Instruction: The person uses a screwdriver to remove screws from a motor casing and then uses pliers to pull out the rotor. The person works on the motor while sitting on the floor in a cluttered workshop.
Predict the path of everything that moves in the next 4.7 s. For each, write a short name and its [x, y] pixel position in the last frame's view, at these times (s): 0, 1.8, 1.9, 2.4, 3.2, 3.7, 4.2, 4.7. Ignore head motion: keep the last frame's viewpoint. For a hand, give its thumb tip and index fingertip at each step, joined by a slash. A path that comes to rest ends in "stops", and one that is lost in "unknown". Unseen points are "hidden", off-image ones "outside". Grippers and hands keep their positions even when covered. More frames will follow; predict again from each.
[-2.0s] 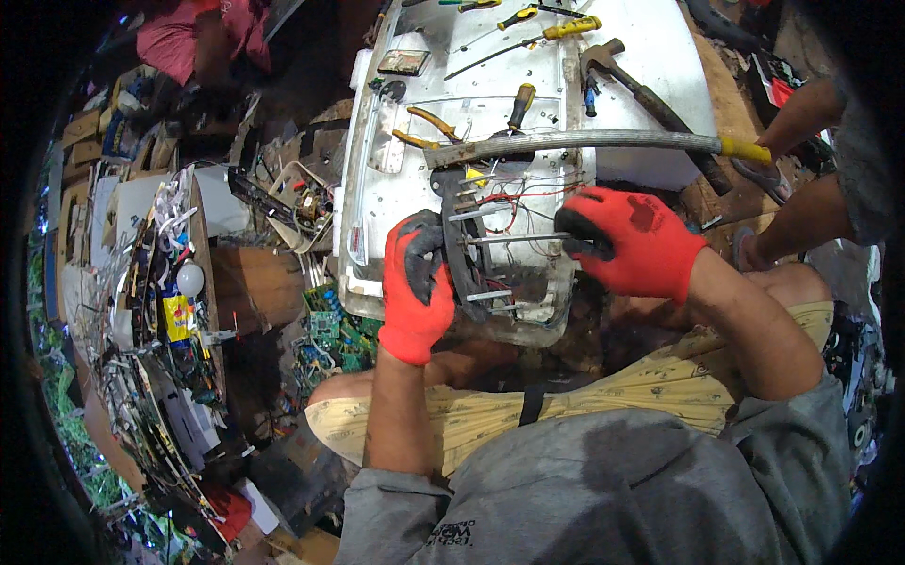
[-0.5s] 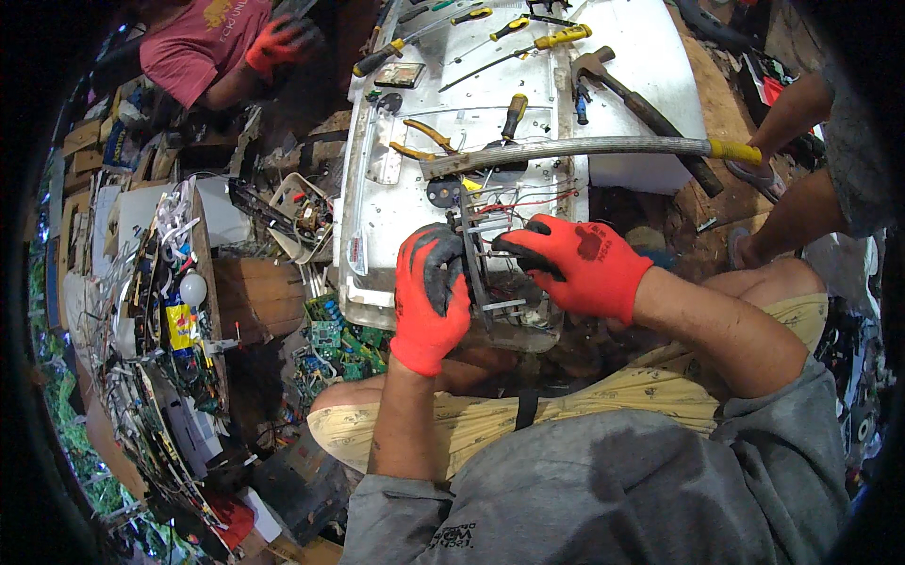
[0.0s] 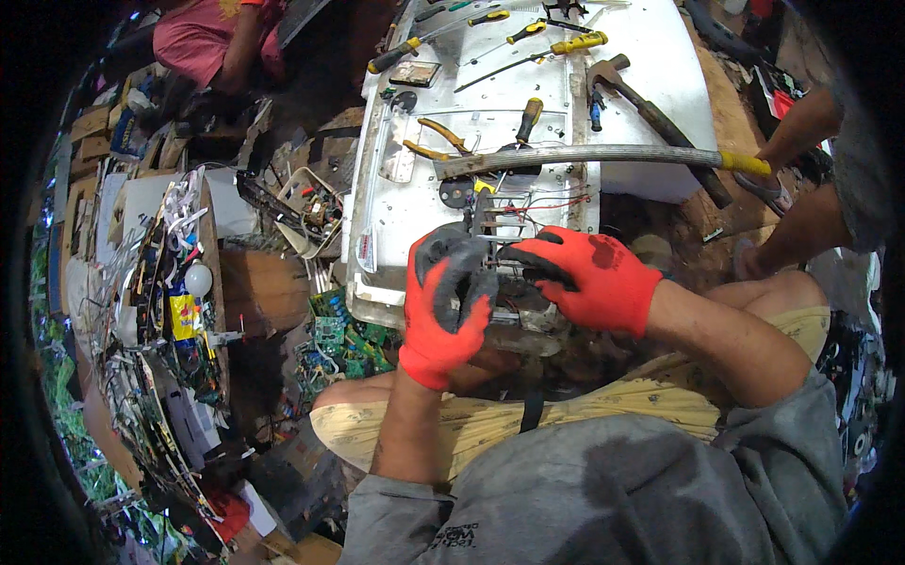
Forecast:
round black motor casing with wires: [478, 261] [481, 264] [470, 268] [437, 270] [426, 267] [449, 284] [425, 266] [429, 269]
teal-handled screwdriver: [537, 246] [536, 312] [537, 310] [540, 341] [518, 289] stops
left hand: [480, 290]/[473, 241] [486, 276]/[456, 204] [471, 262]/[432, 197] [410, 271]/[389, 227] [397, 290]/[378, 227] [422, 279]/[419, 239] [398, 273]/[386, 234] [402, 278]/[388, 236]
right hand: [548, 288]/[515, 251] [515, 336]/[507, 288] [515, 321]/[513, 294] [554, 384]/[544, 343] [565, 339]/[550, 283] [565, 337]/[546, 289] [571, 342]/[550, 290] unknown

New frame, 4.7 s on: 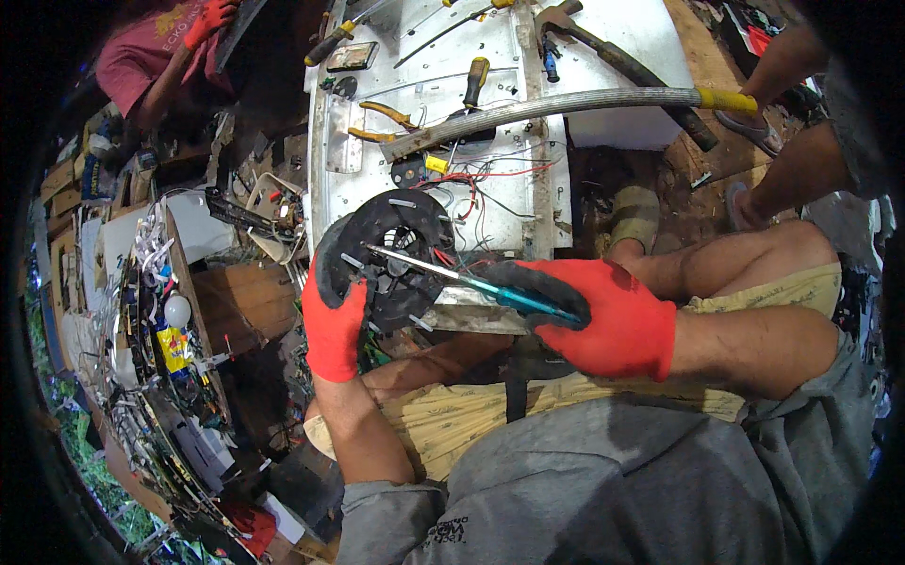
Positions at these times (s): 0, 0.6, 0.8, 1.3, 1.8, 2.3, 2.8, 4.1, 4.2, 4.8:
teal-handled screwdriver: [481, 278] [476, 282] [475, 284] [483, 260] [473, 271] [471, 228] [467, 258] [470, 259] [470, 248] [471, 248]

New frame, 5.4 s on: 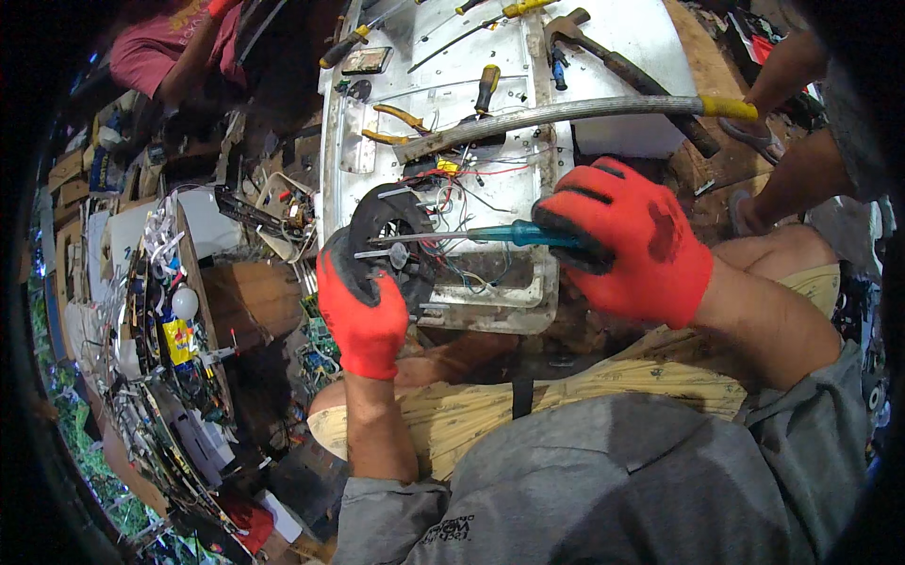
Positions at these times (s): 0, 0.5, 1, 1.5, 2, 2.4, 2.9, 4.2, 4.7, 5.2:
round black motor casing with wires: [392, 253] [394, 252] [406, 250] [417, 255] [418, 252] [423, 250] [426, 246] [406, 253] [422, 257] [410, 258]
teal-handled screwdriver: [486, 233] [491, 241] [505, 244] [517, 254] [521, 254] [514, 252] [515, 244] [540, 226] [487, 196] [391, 150]
small dark motor part: hidden hidden hidden hidden hidden hidden hidden [499, 222] [505, 267] [187, 178]
left hand: [375, 274]/[351, 230] [381, 275]/[352, 232] [403, 277]/[374, 233] [424, 280]/[396, 229] [424, 277]/[395, 228] [429, 277]/[401, 229] [431, 277]/[402, 227] [392, 261]/[378, 224] [435, 272]/[417, 238] [422, 283]/[397, 233]
right hand: [570, 263]/[554, 223] [567, 261]/[558, 217] [567, 261]/[566, 229] [555, 264]/[550, 244] [536, 266]/[535, 243] [518, 270]/[514, 251] [514, 253]/[509, 228] [512, 238]/[489, 221] [505, 289]/[487, 246] [224, 153]/[221, 134]

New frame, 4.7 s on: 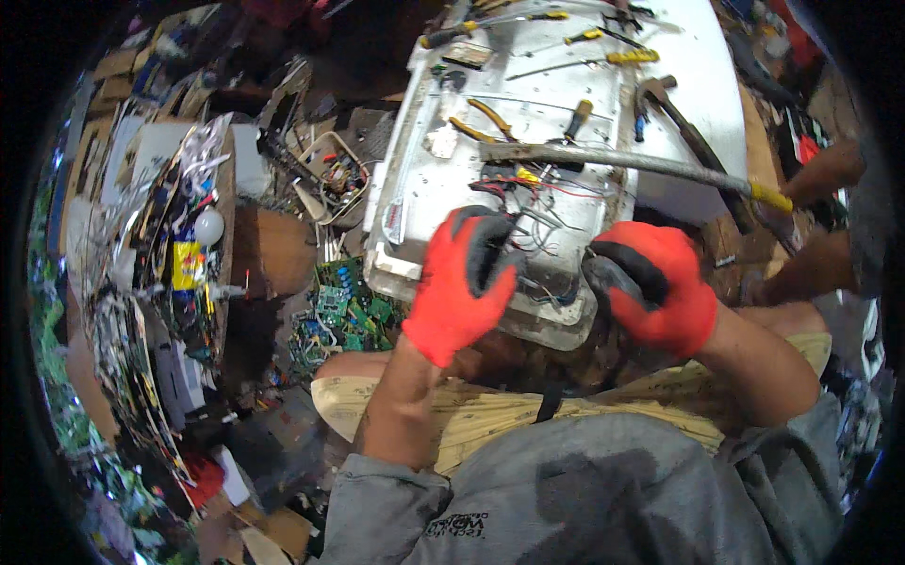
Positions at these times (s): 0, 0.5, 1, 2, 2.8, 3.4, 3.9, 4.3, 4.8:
round black motor casing with wires: [501, 247] [490, 245] [464, 257] [492, 250] [461, 221] [504, 232] [503, 247] [511, 247] [510, 254]
teal-handled screwdriver: [583, 210] [544, 141] [638, 349] [575, 299] [561, 308] [558, 294] [564, 300] [570, 296] [576, 305]
small dark motor part: [601, 271] [318, 79] hidden hidden hidden hidden hidden hidden hidden
left hand: [508, 265]/[501, 229] [493, 272]/[485, 218] [451, 268]/[444, 219] [460, 253]/[443, 197] [429, 229]/[412, 207] [460, 237]/[450, 201] [466, 241]/[458, 208] [474, 246]/[469, 209] [478, 254]/[472, 213]
right hand: [596, 290]/[589, 250] [380, 71]/[370, 55] [631, 326]/[619, 307] [610, 354]/[599, 304] [600, 365]/[594, 310] [601, 354]/[598, 301] [604, 355]/[597, 306] [611, 353]/[603, 305] [619, 361]/[612, 312]

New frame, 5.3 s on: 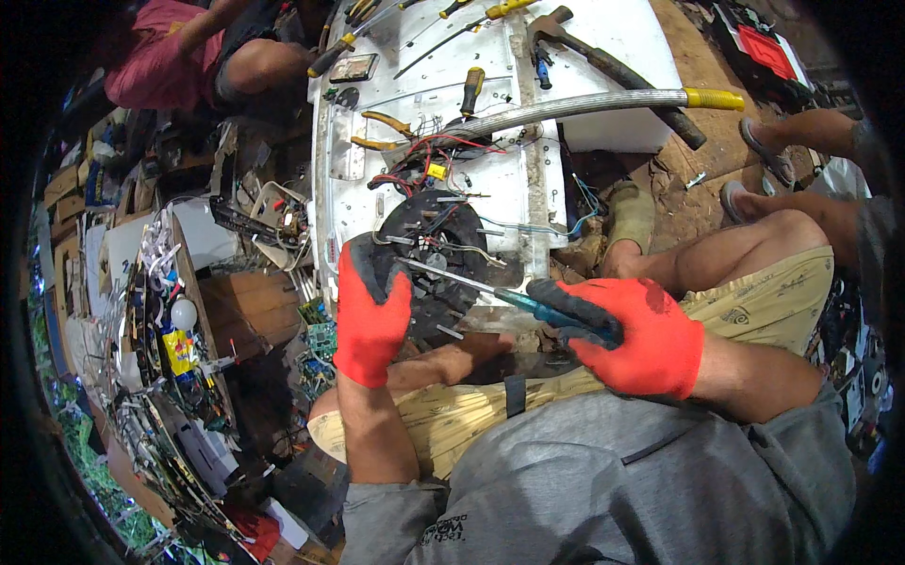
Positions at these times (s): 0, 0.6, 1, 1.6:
right hand: [575, 346]/[551, 291] [585, 320]/[560, 300] [583, 344]/[566, 307] [605, 278]/[579, 281]

